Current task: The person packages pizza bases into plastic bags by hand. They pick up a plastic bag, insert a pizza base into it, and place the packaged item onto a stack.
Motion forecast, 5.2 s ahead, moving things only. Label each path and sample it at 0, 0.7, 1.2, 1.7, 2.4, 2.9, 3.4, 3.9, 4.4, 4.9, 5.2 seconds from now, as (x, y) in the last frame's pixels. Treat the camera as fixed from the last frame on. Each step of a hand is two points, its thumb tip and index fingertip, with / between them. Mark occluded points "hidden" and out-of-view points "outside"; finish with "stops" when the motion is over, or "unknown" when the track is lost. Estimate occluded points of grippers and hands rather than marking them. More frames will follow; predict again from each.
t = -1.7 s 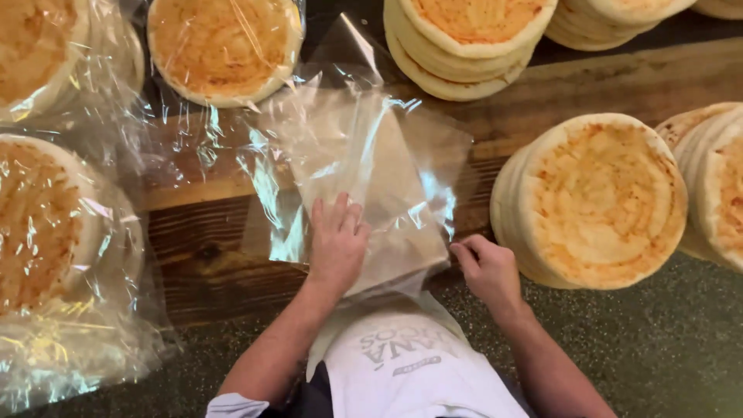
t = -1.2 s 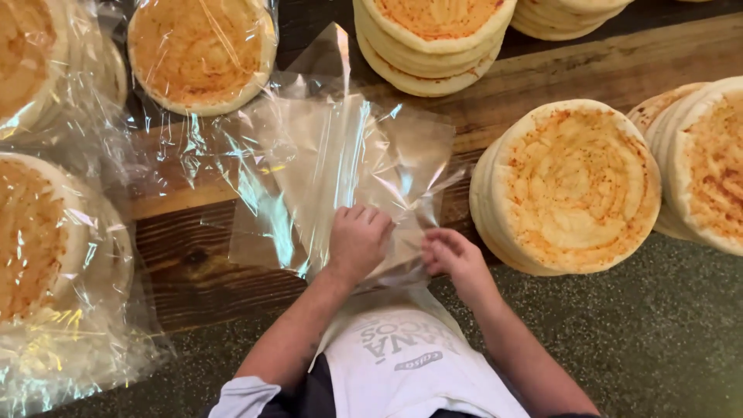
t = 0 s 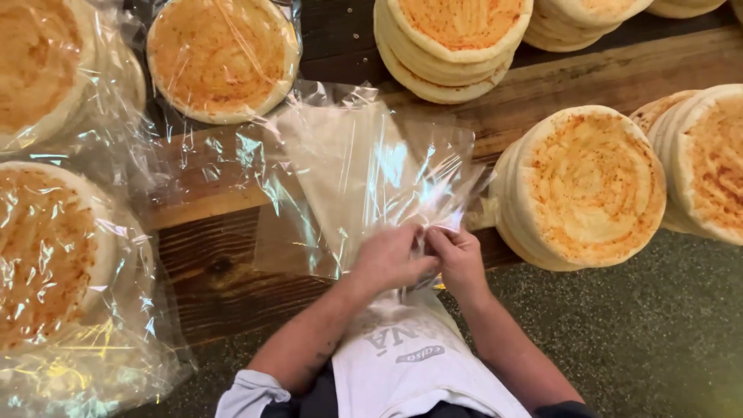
round pizza base with sauce: (590, 186) (590, 186) (590, 186) (590, 185) (386, 250) (392, 229) (358, 200) (213, 21) (216, 47) stops
clear plastic bag: (401, 197) (375, 181) (366, 179) (377, 167) (377, 161) (381, 185) (355, 155) (227, 47) (217, 74) stops
clear plastic bag: hidden hidden hidden hidden hidden hidden hidden hidden (372, 185) (386, 186) (403, 187)
left hand: (443, 263)/(423, 236) (372, 202)/(380, 201) (347, 219)/(349, 221) (381, 177)/(380, 178) (366, 203)/(366, 197) (321, 262)/(318, 259) (195, 110)/(187, 152) (130, 136)/(132, 137) (289, 123)/(274, 91) (394, 210)/(392, 206) (389, 214)/(389, 213)
right hand: (428, 231)/(427, 246) (446, 200)/(449, 202) (425, 248)/(431, 204) (600, 136)/(614, 127) (426, 202)/(458, 167) (459, 258)/(467, 259) (529, 41)/(553, 75) (350, 88)/(345, 83) (375, 227)/(383, 184) (448, 221)/(455, 197) (457, 196)/(457, 194)

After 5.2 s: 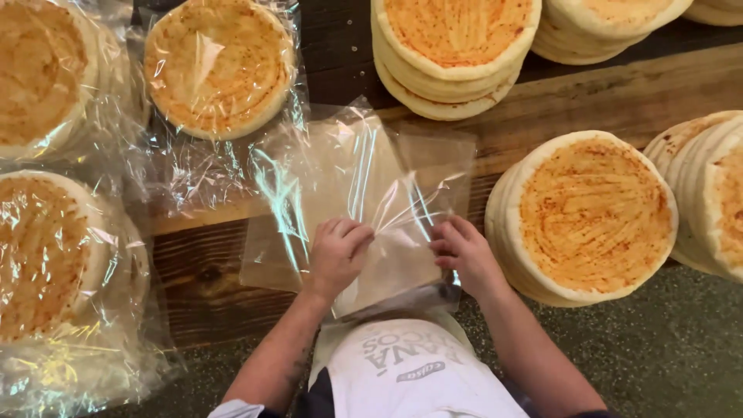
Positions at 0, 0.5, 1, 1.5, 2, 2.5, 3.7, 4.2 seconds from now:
round pizza base with sauce: (592, 216) (592, 216) (592, 216) (592, 216) (592, 216) (592, 216) (585, 214) (503, 271)
clear plastic bag: (389, 209) (375, 208) (369, 211) (366, 215) (362, 216) (340, 220) (372, 186) (378, 183)
left hand: (371, 237)/(372, 236) (356, 254)/(356, 246) (355, 280)/(350, 268) (353, 281)/(348, 268) (361, 228)/(357, 228) (347, 291)/(348, 265) (350, 186)/(348, 192) (370, 179)/(367, 176)
right hand: (444, 222)/(450, 218) (435, 222)/(425, 225) (426, 234)/(430, 234) (430, 242)/(431, 242) (382, 225)/(380, 262) (369, 260)/(361, 238) (595, 185)/(625, 153) (574, 245)/(565, 210)

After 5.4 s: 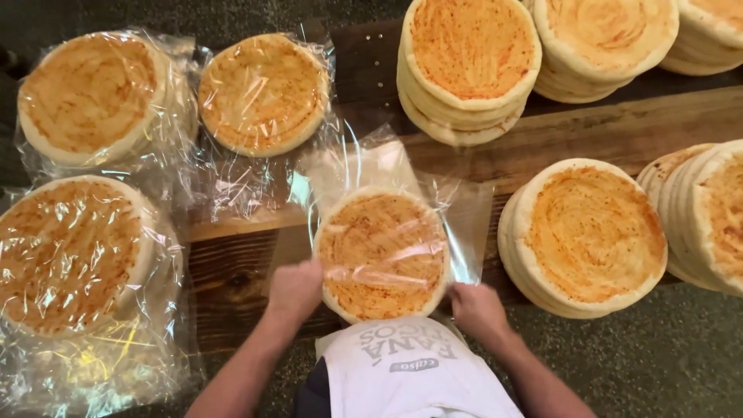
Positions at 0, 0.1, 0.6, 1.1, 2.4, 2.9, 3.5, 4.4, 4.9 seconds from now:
round pizza base with sauce: (382, 254) (381, 250) (399, 252) (244, 43) (256, 86) stops
clear plastic bag: (381, 221) (381, 232) (423, 286) (267, 46) (256, 110) stops
clear plastic bag: hidden hidden hidden hidden (383, 222) (384, 221) (384, 222) (389, 213) (388, 185)
left hand: (318, 279)/(317, 278) (322, 304)/(318, 308) (293, 292)/(278, 328) outside (406, 271)/(410, 234) (415, 256)/(410, 252) (416, 262)/(410, 250) (355, 219)/(370, 208) (288, 194)/(294, 182)
right hand: (449, 297)/(453, 301) (454, 321)/(460, 326) (619, 328)/(607, 315) (482, 53)/(460, 61) (450, 235)/(454, 241) (452, 274)/(457, 266) (405, 241)/(413, 255) (455, 235)/(464, 235) (505, 197)/(504, 181)

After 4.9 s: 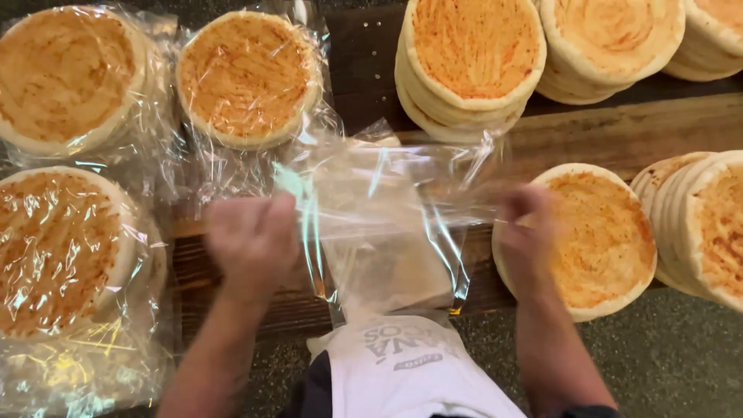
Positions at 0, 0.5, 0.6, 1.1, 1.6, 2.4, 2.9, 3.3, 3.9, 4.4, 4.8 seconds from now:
round pizza base with sauce: (583, 239) (583, 239) (583, 239) (593, 247) (395, 270) (391, 263) (380, 268) (302, 135) (243, 74) stops
clear plastic bag: (389, 197) (386, 211) (387, 211) (395, 204) (374, 191) (382, 219) (402, 313) (280, 107) (239, 102) (245, 104) (245, 104)
left hand: (285, 207)/(292, 194) (379, 227)/(374, 222) (381, 220)/(373, 219) (390, 206)/(388, 218) (363, 198)/(370, 195) (319, 260)/(317, 260) (214, 338)/(234, 328) (74, 78)/(53, 110) (248, 163)/(242, 142) (358, 207)/(350, 184) (399, 246)/(394, 234)
right hand: (506, 210)/(506, 195) (455, 265)/(455, 239) (514, 229)/(519, 204) (603, 211)/(626, 192) (449, 258)/(453, 255) (458, 257)/(467, 261) (605, 345)/(594, 331) (471, 29)/(473, 57) (350, 195)/(356, 180) (375, 221)/(399, 185) (447, 240)/(452, 224)

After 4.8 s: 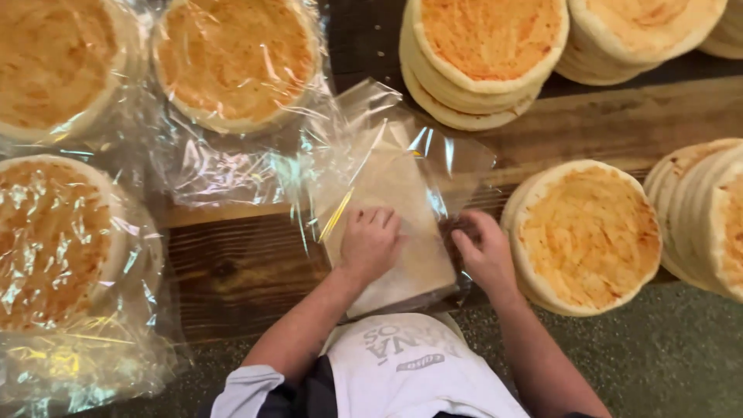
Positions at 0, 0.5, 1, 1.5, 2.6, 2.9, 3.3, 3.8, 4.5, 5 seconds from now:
clear plastic bag: (383, 203) (387, 200) (379, 203) (392, 199) (391, 200) (399, 204) (408, 198) (407, 194) (400, 203) (391, 208)
left hand: (402, 238)/(397, 225) (425, 244)/(419, 232) (419, 242)/(414, 231) (411, 225)/(408, 227) (415, 231)/(413, 228) (406, 221)/(406, 220) (422, 249)/(415, 234) (417, 221)/(419, 217) (359, 158)/(364, 161) (292, 190)/(299, 175)
right hand: (452, 233)/(457, 215) (448, 268)/(458, 264) (444, 259)/(454, 244) (446, 235)/(446, 241) (422, 213)/(425, 237) (447, 232)/(463, 227) (436, 232)/(439, 239) (439, 212)/(438, 243) (438, 260)/(437, 256) (476, 218)/(495, 217)

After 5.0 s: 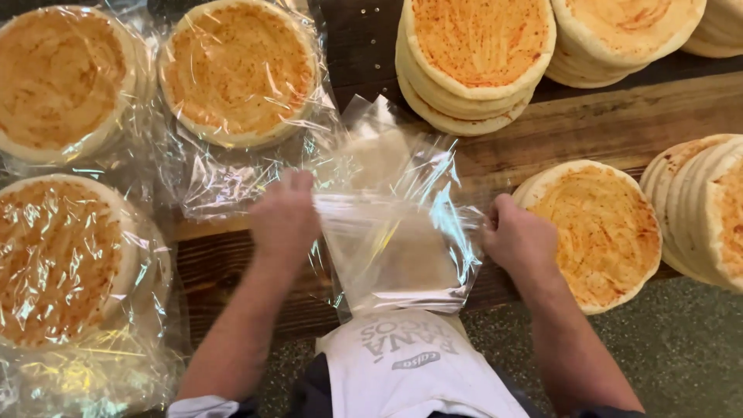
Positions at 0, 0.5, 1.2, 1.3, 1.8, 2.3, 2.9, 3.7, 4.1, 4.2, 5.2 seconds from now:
round pizza base with sauce: (586, 235) (586, 235) (591, 247) (576, 257) (399, 251) (393, 255) (386, 235) (217, 7) (243, 64) stops
clear plastic bag: (395, 215) (388, 205) (383, 189) (380, 191) (373, 172) (374, 179) (389, 257) (234, 44) (245, 97) stops
clear plastic bag: hidden hidden hidden hidden hidden hidden hidden hidden (378, 209) (378, 209) (396, 213)
left hand: (298, 201)/(304, 186) (362, 239)/(373, 228) (402, 229)/(389, 205) (385, 215)/(383, 218) (357, 189)/(364, 185) (303, 234)/(296, 229) (270, 315)/(277, 327) (112, 133)/(118, 119) (301, 185)/(296, 161) (386, 242)/(388, 226) (413, 247)/(414, 238)
right hand: (478, 221)/(496, 220) (447, 227)/(457, 215) (620, 223)/(635, 197) (632, 255)/(633, 224) (442, 283)/(451, 277) (445, 204)/(448, 203) (573, 245)/(563, 264) (374, 103)/(359, 97) (405, 240)/(402, 204) (399, 225)/(407, 190) (451, 246)/(451, 230)

